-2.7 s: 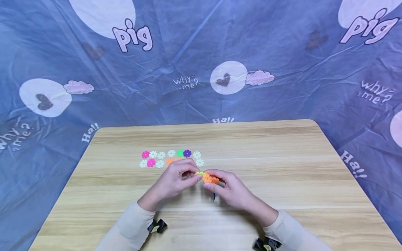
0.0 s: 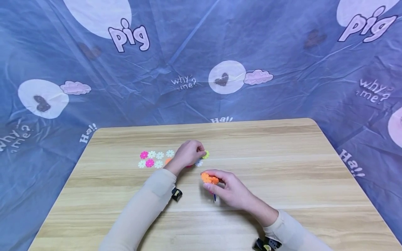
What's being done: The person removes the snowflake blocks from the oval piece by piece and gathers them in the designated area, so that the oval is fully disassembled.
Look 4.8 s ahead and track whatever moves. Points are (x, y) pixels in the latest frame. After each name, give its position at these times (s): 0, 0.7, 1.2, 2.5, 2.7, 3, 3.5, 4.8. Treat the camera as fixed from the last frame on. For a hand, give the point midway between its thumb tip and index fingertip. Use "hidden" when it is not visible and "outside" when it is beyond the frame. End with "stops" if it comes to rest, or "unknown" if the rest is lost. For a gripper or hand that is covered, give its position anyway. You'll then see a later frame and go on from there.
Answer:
left hand: (208, 155) (207, 154) (205, 157) (203, 177) (204, 177) stops

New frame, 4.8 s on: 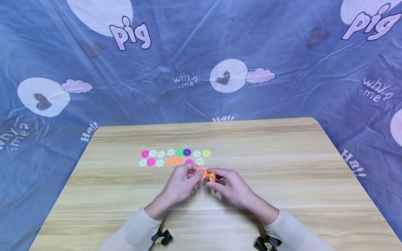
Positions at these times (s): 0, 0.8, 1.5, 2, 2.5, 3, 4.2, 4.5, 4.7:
orange snowflake block: (202, 173) (202, 173) (202, 171) (202, 162) (208, 161) stops
left hand: (208, 176) (208, 177) (208, 174) (205, 164) (212, 162) (215, 162) (212, 168) (214, 175) (215, 176)

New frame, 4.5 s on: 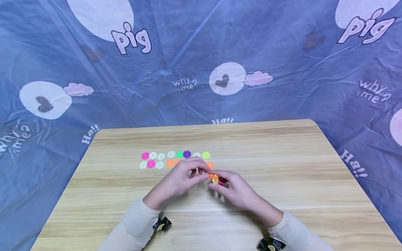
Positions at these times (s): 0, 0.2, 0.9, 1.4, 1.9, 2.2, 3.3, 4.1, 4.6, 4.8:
orange snowflake block: (212, 176) (211, 176) (205, 171) (205, 172) (204, 170) (204, 169) (205, 158) (214, 154) stops
yellow snowflake block: (215, 180) (215, 180) (212, 175) (212, 175) (211, 175) (212, 174) (214, 172) (214, 174) stops
left hand: (214, 177) (215, 178) (211, 176) (212, 176) (211, 174) (212, 172) (210, 160) (218, 155) stops

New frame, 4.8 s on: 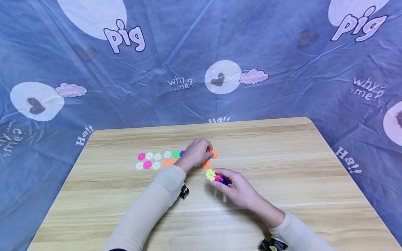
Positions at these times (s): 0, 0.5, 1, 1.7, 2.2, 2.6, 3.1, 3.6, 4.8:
yellow snowflake block: (210, 175) (211, 175) (209, 175) (209, 176) (207, 175) (205, 175) (206, 175) (205, 173) (214, 164)
left hand: (216, 155) (215, 155) (211, 163) (212, 175) (211, 175) (211, 179) (212, 179) (211, 177) (219, 164)

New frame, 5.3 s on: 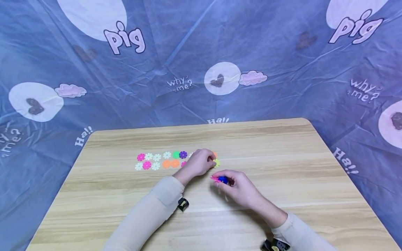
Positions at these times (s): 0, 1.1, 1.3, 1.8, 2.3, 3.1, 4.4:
pink snowflake block: (215, 179) (215, 179) (215, 178) (214, 180) (210, 177) (207, 178) (202, 179)
blue snowflake block: (223, 180) (222, 179) (222, 179) (222, 180) (217, 179) (215, 178) (213, 179)
left hand: (220, 165) (215, 164) (215, 171) (216, 184) (211, 179) (211, 181) (210, 183)

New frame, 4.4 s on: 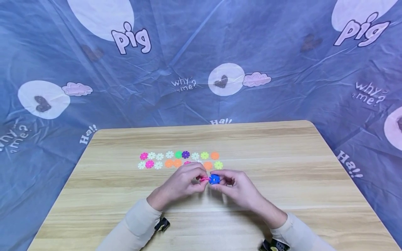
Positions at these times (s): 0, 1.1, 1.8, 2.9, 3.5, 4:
pink snowflake block: (205, 179) (190, 174) (188, 177) stops
left hand: (212, 183) (195, 175) (189, 177) (187, 174) stops

